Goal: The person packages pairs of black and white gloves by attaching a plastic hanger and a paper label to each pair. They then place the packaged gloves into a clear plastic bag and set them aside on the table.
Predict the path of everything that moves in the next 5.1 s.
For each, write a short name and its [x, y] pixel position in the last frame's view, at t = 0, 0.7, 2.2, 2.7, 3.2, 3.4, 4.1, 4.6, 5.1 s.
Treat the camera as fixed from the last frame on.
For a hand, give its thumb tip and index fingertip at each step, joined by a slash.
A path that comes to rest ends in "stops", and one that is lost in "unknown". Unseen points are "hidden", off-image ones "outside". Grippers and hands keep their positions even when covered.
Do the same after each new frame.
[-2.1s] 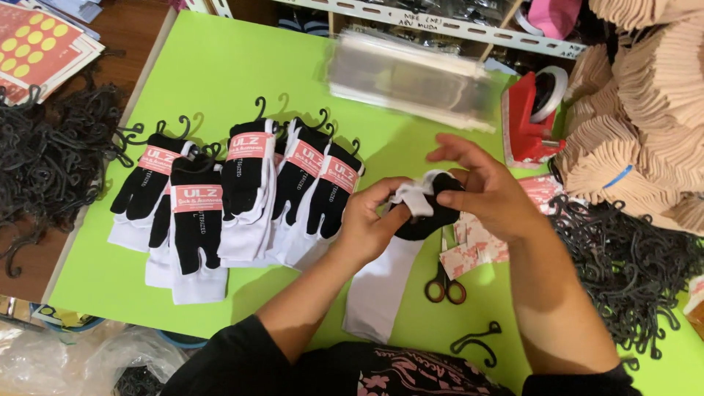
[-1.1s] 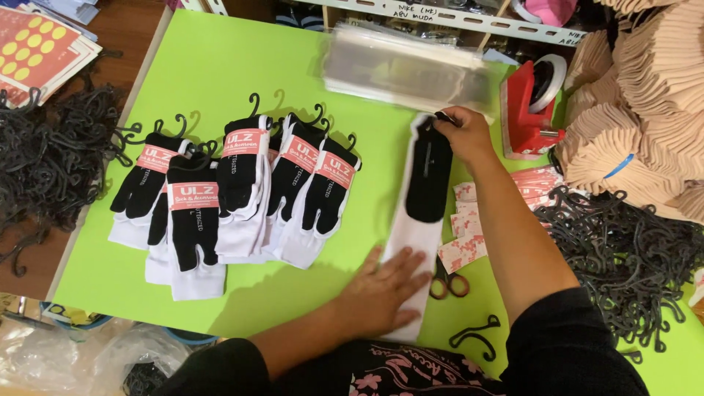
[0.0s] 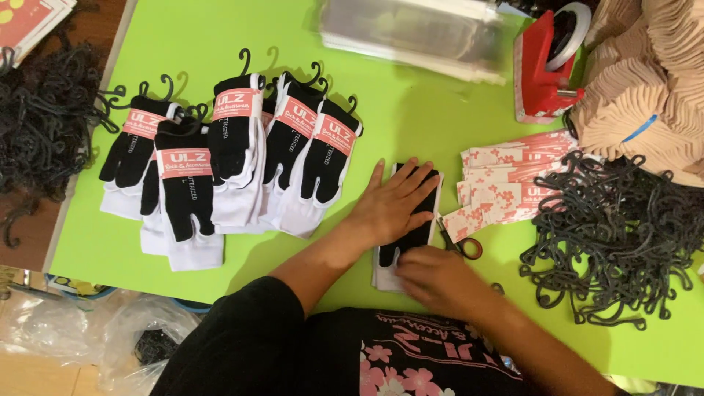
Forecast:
black and white split-toe sock pair: [407, 229] [406, 235] [413, 256] [407, 241] stops
black plastic hanger hook: hidden [433, 302] hidden [435, 166] stops
pink floral ULZ paper label: hidden hidden hidden hidden hidden hidden hidden [509, 196] [506, 177]
left hand: [430, 213]/[436, 178] [414, 185]/[398, 175] [442, 218]/[443, 203] [430, 208]/[430, 169] [430, 216]/[426, 173] [431, 217]/[425, 174] [434, 221]/[428, 177] [421, 206]/[431, 179] [430, 250]/[438, 210]
right hand: [402, 280]/[406, 278] [453, 300]/[450, 299] [461, 207]/[448, 206] [458, 204]/[452, 198] [445, 190]/[445, 180] [449, 197]/[441, 192] [448, 176]/[453, 176] [487, 214]/[492, 181] [497, 181]/[501, 172]

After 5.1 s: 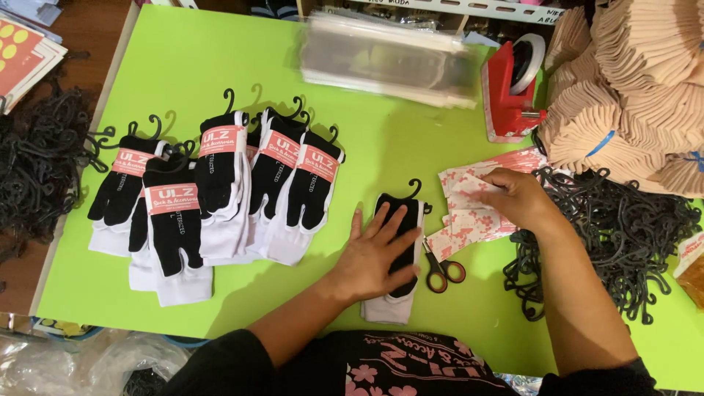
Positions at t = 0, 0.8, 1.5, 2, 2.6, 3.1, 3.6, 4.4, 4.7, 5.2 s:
black and white split-toe sock pair: [393, 260] [391, 261] [391, 261] [395, 258] [403, 205] [393, 186] [393, 183] [388, 186] stops
pink floral ULZ paper label: [484, 192] [426, 233] [403, 231] [401, 224] [409, 209] [390, 214] [392, 210] [393, 219] stops
red tape dispenser: [513, 90] [513, 90] [513, 90] [513, 90] [513, 90] [513, 90] [513, 90] [509, 89] [498, 89] [508, 88]
left hand: [416, 268]/[420, 228] [379, 231]/[386, 229] [370, 228]/[374, 202] [374, 230]/[370, 225] [383, 205]/[381, 182] [377, 229]/[383, 221] [384, 212]/[383, 191] [383, 228]/[386, 211] stops
right hand: [476, 196]/[478, 188] [462, 226]/[452, 221] [434, 241]/[418, 227] [430, 227]/[428, 216] [423, 212]/[433, 201] [439, 221]/[426, 213] [404, 230]/[400, 203] [501, 119]/[537, 102] [497, 117]/[513, 107] [519, 143]/[513, 140]

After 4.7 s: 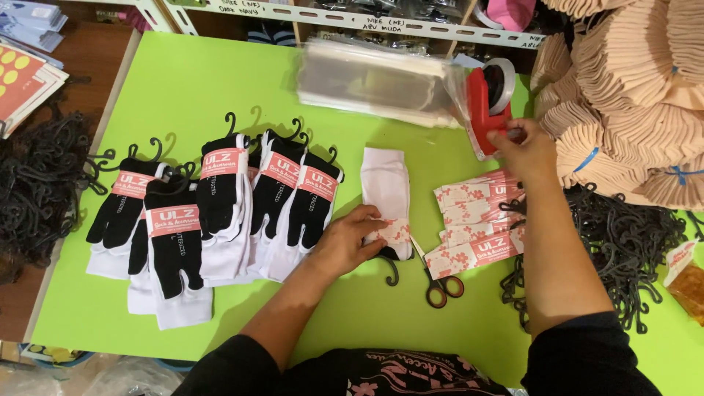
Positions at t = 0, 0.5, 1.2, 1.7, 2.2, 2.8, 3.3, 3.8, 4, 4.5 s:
black and white split-toe sock pair: [386, 202] [385, 201] [378, 193] [251, 209] hidden hidden hidden hidden hidden [248, 194]
pink floral ULZ paper label: [391, 233] [390, 232] [380, 220] [242, 183] hidden hidden hidden hidden hidden [233, 159]
stack of clear plastic bags: [380, 84] [380, 84] [380, 84] [380, 84] [379, 81] [378, 81] [358, 82] [349, 69] [353, 67] [331, 67]
left hand: [383, 244]/[386, 228] [382, 244]/[385, 225] [375, 223]/[381, 209] [261, 194]/[222, 161] [315, 57]/[278, 40] [329, 69]/[305, 60] [315, 74]/[292, 77] [299, 60]/[278, 44] [302, 50]/[255, 16] [242, 183]/[205, 150]
right hand: [488, 134]/[503, 125] [510, 158]/[504, 156] [417, 233]/[391, 216] [401, 140]/[410, 119] [432, 108]/[457, 93] [425, 80]/[455, 71] [403, 91]/[434, 70] [386, 81]/[428, 64] [408, 69]/[448, 52] [334, 215]/[349, 171]

